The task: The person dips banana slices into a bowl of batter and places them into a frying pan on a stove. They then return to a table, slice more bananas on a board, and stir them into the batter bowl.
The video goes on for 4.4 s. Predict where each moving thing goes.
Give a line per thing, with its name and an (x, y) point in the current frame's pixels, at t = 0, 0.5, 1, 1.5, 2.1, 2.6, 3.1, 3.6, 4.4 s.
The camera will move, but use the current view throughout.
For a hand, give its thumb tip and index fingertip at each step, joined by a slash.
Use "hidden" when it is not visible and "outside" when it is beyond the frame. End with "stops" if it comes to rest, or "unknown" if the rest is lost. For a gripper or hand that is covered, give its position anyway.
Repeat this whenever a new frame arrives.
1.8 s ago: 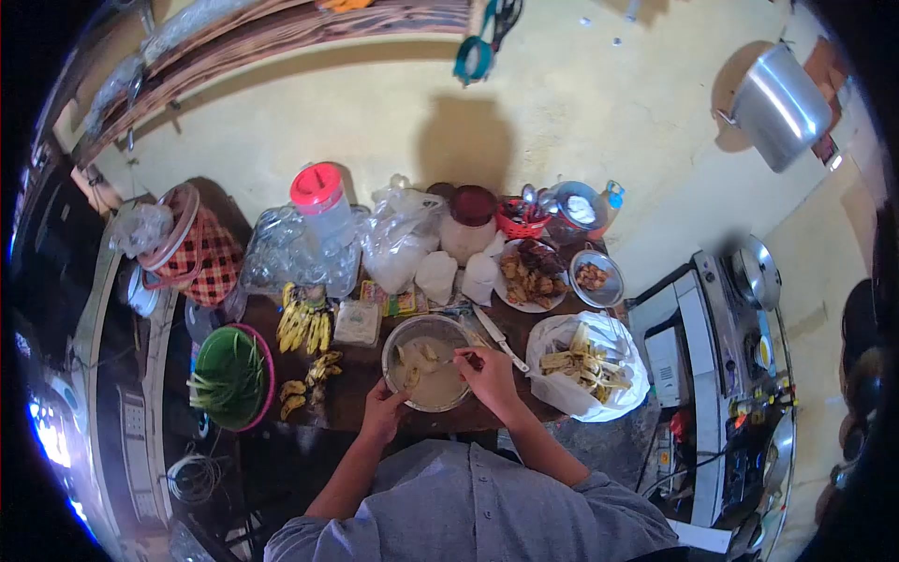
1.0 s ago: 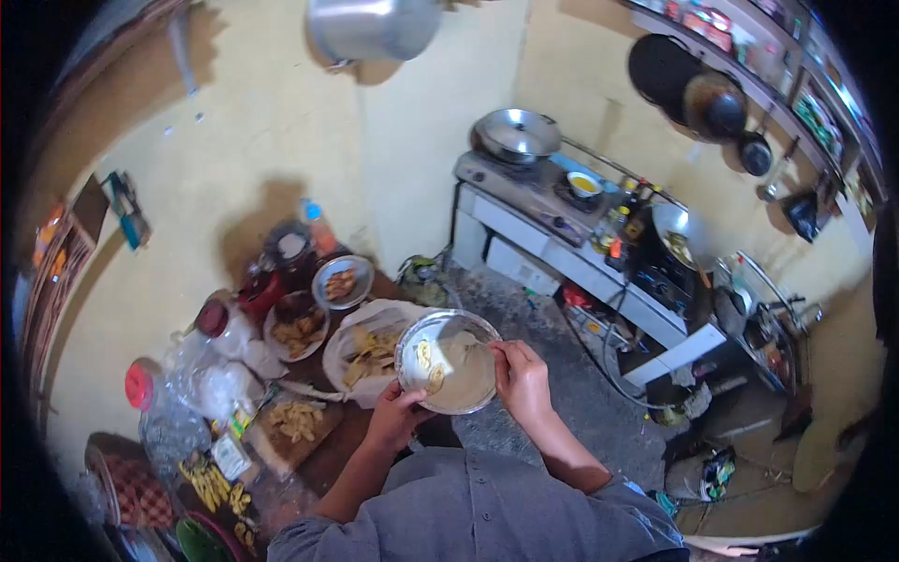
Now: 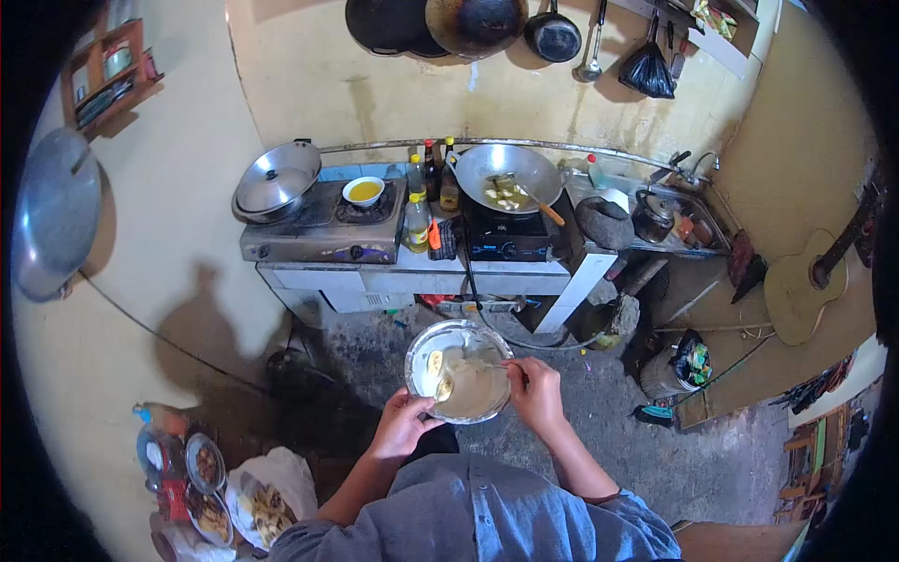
metal bowl of batter: (459, 371) (454, 243) (454, 192) (476, 149) (477, 152) (469, 159) (475, 158) (473, 154) (466, 149)
metal spoon: (486, 365) (463, 244) (471, 190) (494, 155) (498, 167) (492, 164) (503, 164) (500, 163) (492, 160)
left hand: (431, 400)/(433, 384) (424, 264)/(429, 255) (429, 210)/(431, 203) (461, 162)/(459, 159) (466, 162)/(464, 165) (458, 169)/(456, 171) (464, 168)/(463, 169) (464, 167)/(462, 166) (459, 163)/(453, 159)
right hand: (515, 369)/(511, 365) (486, 251)/(482, 244) (496, 190)/(492, 186) (516, 152)/(510, 154) (516, 154)/(510, 159) (512, 152)/(505, 158) (524, 154)/(517, 158) (516, 151)/(510, 157) (545, 218)/(553, 230)

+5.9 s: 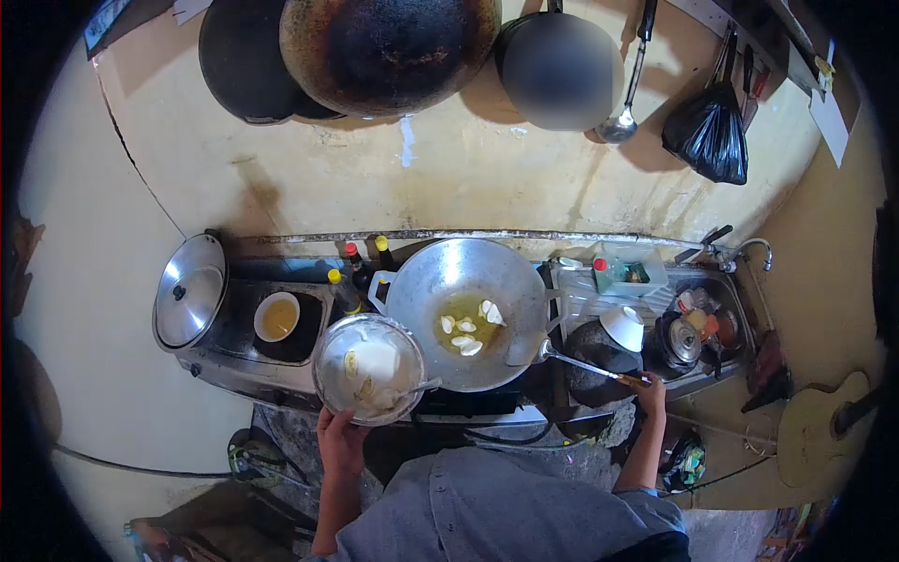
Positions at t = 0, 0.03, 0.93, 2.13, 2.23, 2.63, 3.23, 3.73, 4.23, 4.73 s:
metal bowl of batter: (369, 370) (369, 369) (398, 373) (389, 374) (393, 375) (388, 380) (340, 381) (298, 399) (307, 394) (301, 399)
metal spoon: (410, 389) (411, 389) (441, 396) (423, 400) (427, 398) (436, 372) (463, 277) (458, 285) (456, 287) (451, 289)
metal spatula with wooden handle: (583, 365) (582, 364) (516, 352) stops
batter-coated banana slice: (381, 399) (381, 399) (395, 406) (370, 422) (374, 422) (383, 402) (429, 290) (440, 295) (436, 298) (434, 303)
batter-coated banana slice clump: hidden hidden (374, 366) (367, 369) (371, 371) (368, 380) (328, 390) (290, 403) (297, 400) (291, 404)
left hand: (348, 411)/(344, 393) (349, 410)/(344, 393) (373, 416)/(371, 397) (372, 415)/(367, 398) (373, 412)/(368, 397) (369, 413)/(369, 400) (327, 419)/(325, 406) (291, 438)/(285, 426) stops
right hand: (633, 386)/(643, 374) (634, 386)/(644, 374) (454, 401)/(453, 393) (459, 381)/(446, 393) (464, 370)/(450, 385) (474, 339)/(464, 353) (494, 256)/(487, 262) (464, 272)/(462, 277) (461, 279)/(457, 278) (458, 284)/(453, 283)

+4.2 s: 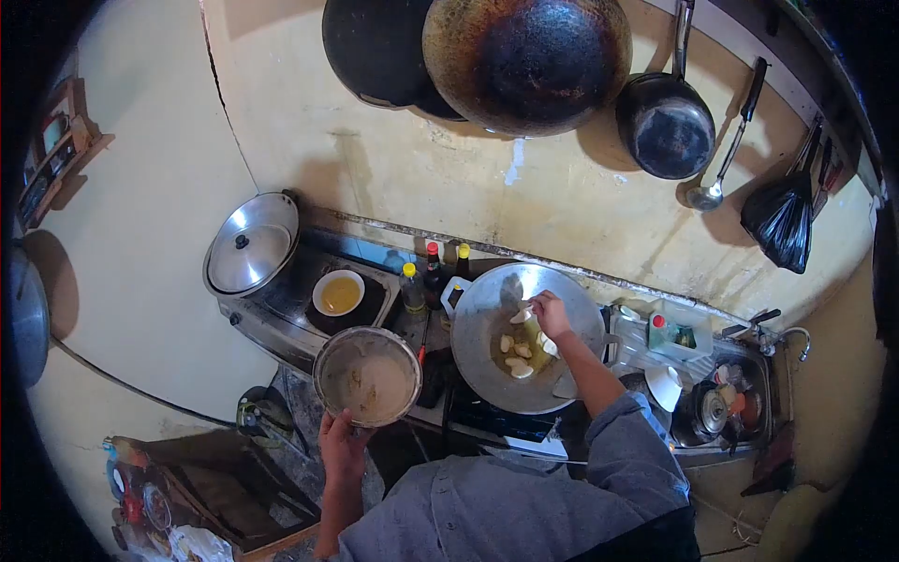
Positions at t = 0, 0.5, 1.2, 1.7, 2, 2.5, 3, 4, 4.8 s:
metal bowl of batter: (368, 377) (361, 380) (359, 379) (364, 379) (375, 377) (427, 371) (471, 380) (466, 389) (464, 383)
metal spoon: (528, 311) (523, 311) (537, 309) (541, 317) (549, 320) (602, 323) (521, 379) (469, 379) (464, 403)
batter-coated banana slice clump: (355, 379) (348, 382) (346, 380) (353, 382) (362, 378) (411, 367) (456, 366) (440, 382) (433, 405)
left hand: (347, 413)/(343, 400) (342, 416)/(339, 403) (340, 416)/(336, 401) (344, 416)/(341, 399) (352, 414)/(349, 397) (396, 407)/(397, 389) (437, 415)/(437, 394) (435, 421)/(437, 404) (432, 415)/(434, 401)
right hand: (535, 304)/(531, 302) (531, 308)/(526, 306) (552, 299)/(548, 301) (555, 302)/(551, 305) (564, 308)/(562, 310) (633, 341)/(628, 338) (565, 387)/(554, 386) (503, 375)/(492, 381) (492, 394)/(482, 400)

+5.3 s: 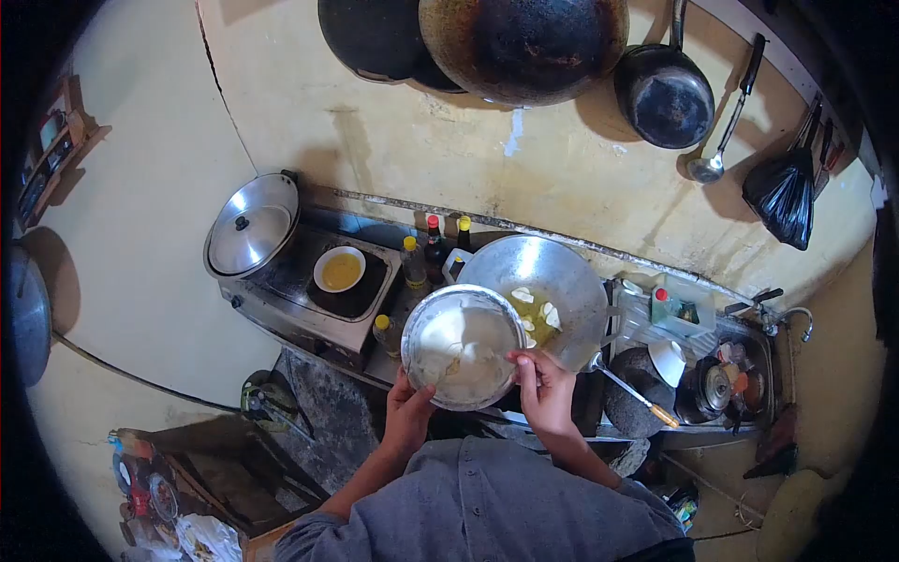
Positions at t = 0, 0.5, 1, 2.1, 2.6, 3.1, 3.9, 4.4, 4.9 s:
metal bowl of batter: (462, 347) (462, 349) (469, 350) (472, 352) (468, 353) (458, 353) (432, 332) (383, 340) (349, 353)
metal spoon: (493, 355) (495, 363) (472, 368) (451, 386) (451, 384) (471, 357) (534, 302) (568, 279) (555, 284)
batter-coated banana slice clump: (438, 371) (438, 374) (446, 361) (438, 373) (437, 376) (443, 350) (505, 294) (545, 278) (544, 290)
left hand: (432, 388)/(429, 365) (435, 393)/(430, 369) (441, 396)/(432, 367) (445, 396)/(446, 380) (442, 394)/(442, 377) (435, 392)/(434, 377) (410, 371)/(406, 353) (365, 381)/(360, 366) (337, 398)/(328, 381)
right hand: (523, 359)/(514, 356) (522, 360)/(512, 363) (498, 374)/(491, 372) (463, 398)/(459, 392) (474, 388)/(464, 390) (515, 353)/(494, 356) (586, 299)/(568, 301) (593, 271)/(584, 272) (568, 266)/(563, 271)

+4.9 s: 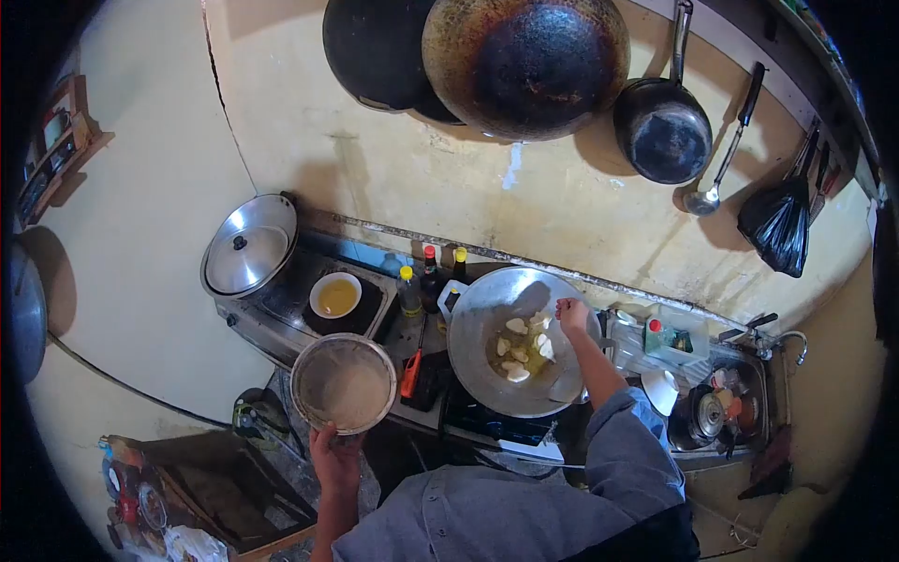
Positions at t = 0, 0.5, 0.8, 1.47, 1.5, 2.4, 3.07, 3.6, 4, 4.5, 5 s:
metal bowl of batter: (344, 384) (350, 377) (352, 376) (348, 376) (348, 376) (348, 375) (342, 378) (340, 379) (350, 376) (386, 381) (441, 398)
metal spoon: (549, 316) (550, 313) (550, 314) (546, 318) (545, 318) (543, 317) (522, 318) (535, 314) (547, 322) (576, 307) (477, 421)
batter-coated banana slice clump: (538, 322) (538, 321) (537, 322) (537, 323) (536, 323) (536, 324) (520, 325) (534, 323) stops
left hand: (332, 427)/(323, 409) (337, 418)/(330, 401) (339, 417)/(331, 400) (336, 419)/(329, 401) (336, 419)/(328, 401) (334, 415)/(328, 399) (330, 417)/(325, 401) (327, 419)/(321, 402) (336, 415)/(332, 400) (362, 413)/(360, 398) (411, 432)/(412, 411)
right hand: (562, 299)/(558, 303) (562, 297)/(559, 296) (561, 302)/(558, 301) (555, 306)/(553, 307) (555, 306)/(553, 307) (554, 310)/(553, 310) (529, 311)/(528, 312) (543, 309)/(541, 308) (562, 314)/(560, 316) (613, 316)/(604, 314) (501, 419)/(499, 407)

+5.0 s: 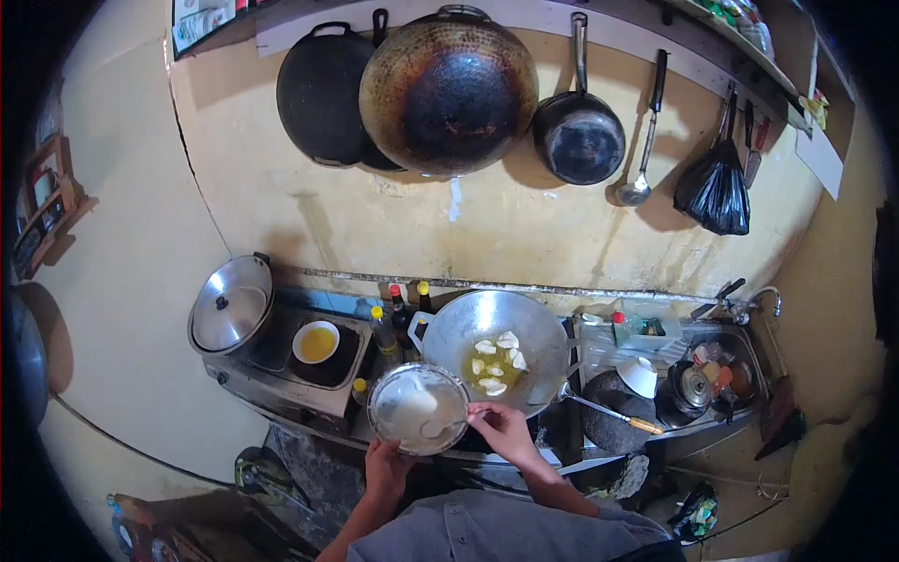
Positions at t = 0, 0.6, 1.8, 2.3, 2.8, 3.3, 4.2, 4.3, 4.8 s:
metal bowl of batter: (419, 409) (381, 507) outside hidden hidden hidden hidden hidden hidden
metal spoon: (452, 423) (419, 526) outside hidden hidden hidden hidden hidden hidden
left hand: (396, 443)/(395, 425) (357, 546)/(359, 525) unknown
right hand: (473, 417)/(471, 408) (515, 511)/(496, 509) unknown

